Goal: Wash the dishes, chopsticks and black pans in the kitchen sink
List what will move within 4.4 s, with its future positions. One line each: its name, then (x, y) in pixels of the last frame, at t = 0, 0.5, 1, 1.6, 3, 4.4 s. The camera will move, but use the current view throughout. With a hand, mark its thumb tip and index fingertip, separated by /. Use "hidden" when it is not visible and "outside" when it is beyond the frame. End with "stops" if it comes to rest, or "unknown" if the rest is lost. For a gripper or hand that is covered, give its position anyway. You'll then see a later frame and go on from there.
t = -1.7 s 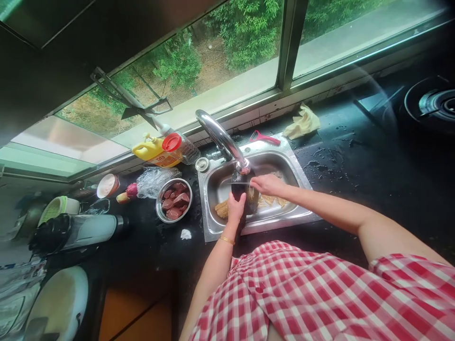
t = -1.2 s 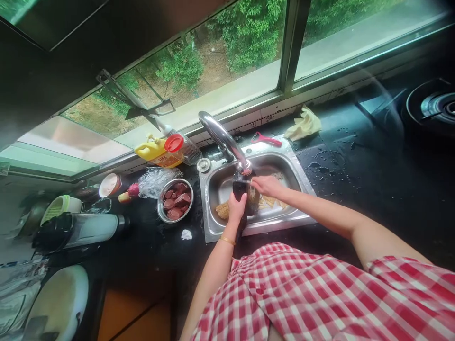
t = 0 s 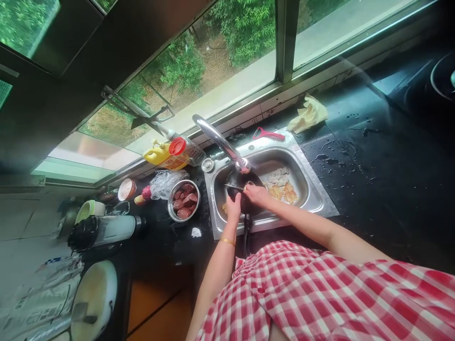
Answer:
small wide-bladed knife with brown handle: (240, 189) (239, 190) (237, 189) (239, 186) hidden (247, 178)

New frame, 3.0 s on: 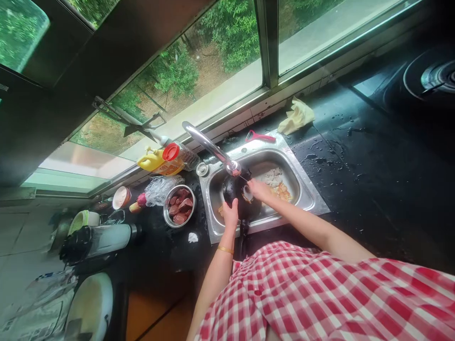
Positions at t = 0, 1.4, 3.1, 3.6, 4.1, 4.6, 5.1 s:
black frying pan: (238, 191) (242, 199) (244, 197) (246, 198) stops
small wide-bladed knife with brown handle: hidden (241, 180) (241, 198) (244, 199) (238, 199) (252, 182) (254, 176)
left hand: (235, 199)/(233, 201) (240, 199)/(237, 199) (228, 208)/(232, 208) (247, 234)/(239, 227) (246, 237)/(244, 240) (220, 195)/(221, 186) (227, 171)/(229, 172)

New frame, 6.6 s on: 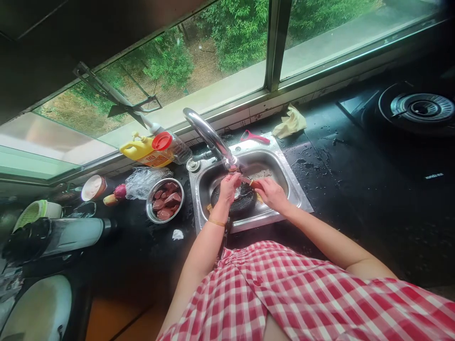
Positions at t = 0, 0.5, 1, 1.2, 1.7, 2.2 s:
small wide-bladed knife with brown handle: (249, 182) (251, 185) (248, 188) (251, 189) (251, 188) (213, 210)
left hand: (240, 174)/(239, 176) (239, 174)/(240, 174) (238, 174)/(237, 177) (229, 168)/(227, 170) (221, 178)/(220, 177) (221, 216)/(222, 214)
right hand: (256, 189)/(255, 184) (257, 183)/(252, 189) (255, 189)/(251, 193) (257, 191)/(254, 197) (257, 190)/(255, 191) (220, 226)/(220, 204)

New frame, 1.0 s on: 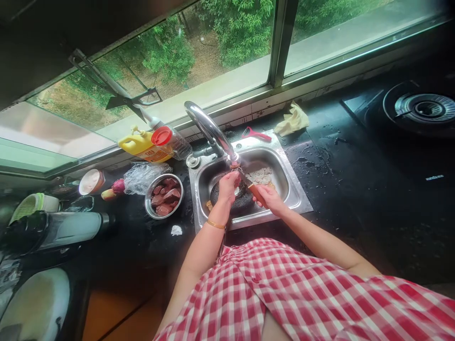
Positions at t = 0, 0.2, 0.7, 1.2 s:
small wide-bladed knife with brown handle: (250, 186) (252, 186) (252, 186) (214, 206)
left hand: (240, 171)/(239, 174) (230, 164)/(229, 167) (222, 174)/(221, 174) (221, 213)/(222, 210)
right hand: (257, 186)/(252, 191) (258, 189)/(255, 195) (258, 188)/(255, 188) (219, 222)/(221, 201)

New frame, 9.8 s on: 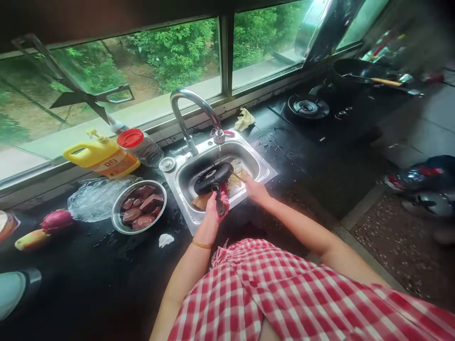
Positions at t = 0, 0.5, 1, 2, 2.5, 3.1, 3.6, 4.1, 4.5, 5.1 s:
slim pointed knife: (240, 178) (234, 161) (226, 168) (229, 178) (228, 178) (230, 187) (233, 177) (234, 170) (233, 184) (231, 180)
left hand: (218, 193)/(222, 193) (226, 187)/(233, 182) (228, 196)/(234, 193) (193, 171)/(184, 170) unknown
right hand: (246, 185)/(243, 185) (241, 165)/(237, 167) (236, 172)/(231, 175) (240, 177)/(236, 180) (238, 178)/(235, 180) (239, 187)/(236, 189) (242, 176)/(239, 178) (243, 174)/(240, 176) (242, 181)/(240, 183) (241, 179)/(236, 181)

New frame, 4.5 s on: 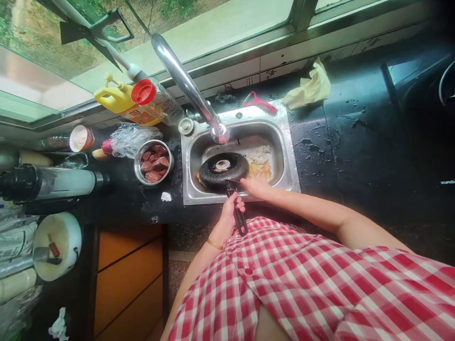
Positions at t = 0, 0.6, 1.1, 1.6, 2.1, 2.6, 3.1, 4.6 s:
slim pointed knife: (237, 180) (237, 175) (242, 162) (233, 177) (243, 163) (235, 171) (235, 176) (245, 159)
right hand: (248, 183)/(246, 182) (247, 180)/(243, 178) (250, 175)/(246, 174) (243, 179)/(241, 178) (250, 176)/(247, 174) (245, 176)/(245, 175) (246, 178)/(246, 178) (250, 174)/(247, 172)

